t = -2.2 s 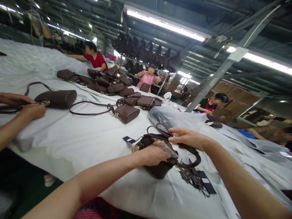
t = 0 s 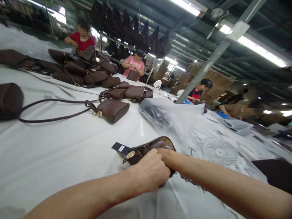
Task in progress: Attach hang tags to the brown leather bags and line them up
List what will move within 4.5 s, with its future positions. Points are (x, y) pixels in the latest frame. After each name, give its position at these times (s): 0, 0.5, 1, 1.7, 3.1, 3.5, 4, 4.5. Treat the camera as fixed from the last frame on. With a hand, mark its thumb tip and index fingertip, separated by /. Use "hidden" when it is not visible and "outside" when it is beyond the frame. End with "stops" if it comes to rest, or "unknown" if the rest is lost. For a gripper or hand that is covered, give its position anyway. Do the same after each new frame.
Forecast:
brown leather bag: (151, 155) (164, 176) (168, 179) (177, 193) (174, 185) (173, 184) (167, 184) (171, 206)
left hand: (159, 173)/(158, 177) (154, 175)/(151, 168) unknown

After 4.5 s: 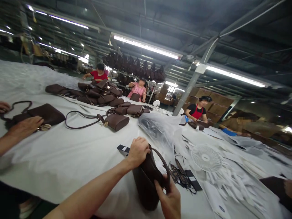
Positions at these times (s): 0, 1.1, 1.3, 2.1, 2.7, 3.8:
brown leather bag: (148, 179) (142, 178) (149, 182) (158, 184) (159, 186) (162, 181)
left hand: (148, 149)/(146, 150) (141, 172)/(149, 164) (149, 183)/(155, 172) (162, 193)/(163, 175) (160, 192)/(163, 179) (157, 188)/(160, 174)
right hand: (155, 182)/(157, 180) (153, 171)/(154, 168) (159, 172)/(161, 174) (164, 180)/(157, 178) (159, 182)/(164, 182) (160, 181)/(161, 189)

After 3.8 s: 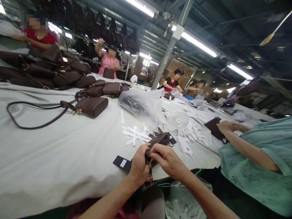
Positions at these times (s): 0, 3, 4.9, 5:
brown leather bag: (154, 151) (186, 110) stops
brown leather bag: hidden (119, 145) (112, 148) (112, 148)
left hand: (150, 157)/(151, 146) (118, 134)/(115, 135) (120, 190)/(121, 189) (110, 180)/(111, 181)
right hand: (153, 152)/(155, 158) (147, 161)/(142, 157) (116, 189)/(113, 170) (111, 184)/(110, 176)

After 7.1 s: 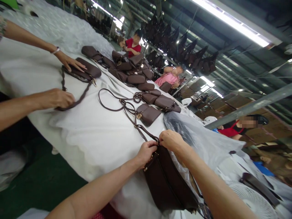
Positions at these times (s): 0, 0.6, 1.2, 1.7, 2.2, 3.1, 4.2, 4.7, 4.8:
brown leather bag: (169, 181) (168, 181) (169, 180) (169, 180) (162, 173) stops
black hang tag: hidden hidden hidden hidden (179, 159) (173, 154) (171, 156) (174, 156) (175, 156)
left hand: (157, 149)/(160, 147) (157, 146)/(161, 148) (156, 149)/(162, 146) (158, 145)/(160, 147) (151, 128)/(154, 132) (155, 133)/(154, 132) (154, 132)/(151, 132) (154, 140)/(151, 138) (155, 137)/(150, 139)
right hand: (163, 142)/(161, 143) (163, 142)/(162, 142) (166, 142)/(163, 139) (160, 143)/(160, 139) (158, 137)/(155, 136) (154, 134)/(155, 138) (154, 132)/(153, 136) (157, 133)/(156, 132) (158, 136)/(156, 135)

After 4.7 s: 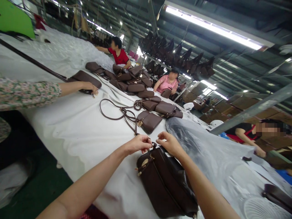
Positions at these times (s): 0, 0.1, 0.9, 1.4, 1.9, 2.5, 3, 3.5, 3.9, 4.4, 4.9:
brown leather bag: (166, 184) (166, 185) (163, 183) (154, 176) (159, 183) (164, 183) (161, 173) (166, 178) (182, 199) (170, 192) (163, 180)
black hang tag: (176, 165) (177, 165) (160, 135) (147, 139) (142, 142) (125, 155) (128, 155) (132, 153) (138, 166) (130, 162) (126, 157)
left hand: (154, 147)/(151, 146) (155, 145)/(150, 146) (152, 140)/(154, 135) (145, 136)/(147, 140) (141, 135)/(140, 138) (121, 144)/(127, 140) (144, 137)/(140, 134) (169, 123)/(169, 122) (194, 152)/(200, 154) (172, 140)/(165, 134) (167, 126)/(164, 125)
right hand: (158, 141)/(157, 139) (158, 144)/(157, 143) (163, 134)/(159, 134) (152, 136)/(149, 138) (143, 150)/(144, 147) (154, 166)/(154, 157) (171, 167)/(165, 158) (187, 161)/(193, 141) (210, 145)/(202, 138) (235, 144)/(233, 146) unknown

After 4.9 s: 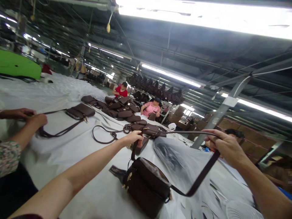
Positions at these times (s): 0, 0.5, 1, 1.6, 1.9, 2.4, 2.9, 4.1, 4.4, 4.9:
brown leather bag: (147, 186) (142, 177) (139, 173) (136, 174) (136, 176) (135, 175) (137, 174) (141, 172) (144, 172) (150, 177)
black hang tag: (117, 172) (115, 167) (120, 166) (113, 164) (112, 165) (112, 165) hidden hidden (121, 166) hidden
left hand: (146, 141)/(144, 140) (125, 119)/(128, 123) (155, 129)/(153, 134) (148, 139)/(141, 140) (148, 132)/(147, 136) (127, 120)/(126, 122) (144, 130)/(144, 133) (148, 129)/(153, 132) (150, 136)/(153, 135) (159, 157)/(159, 154)

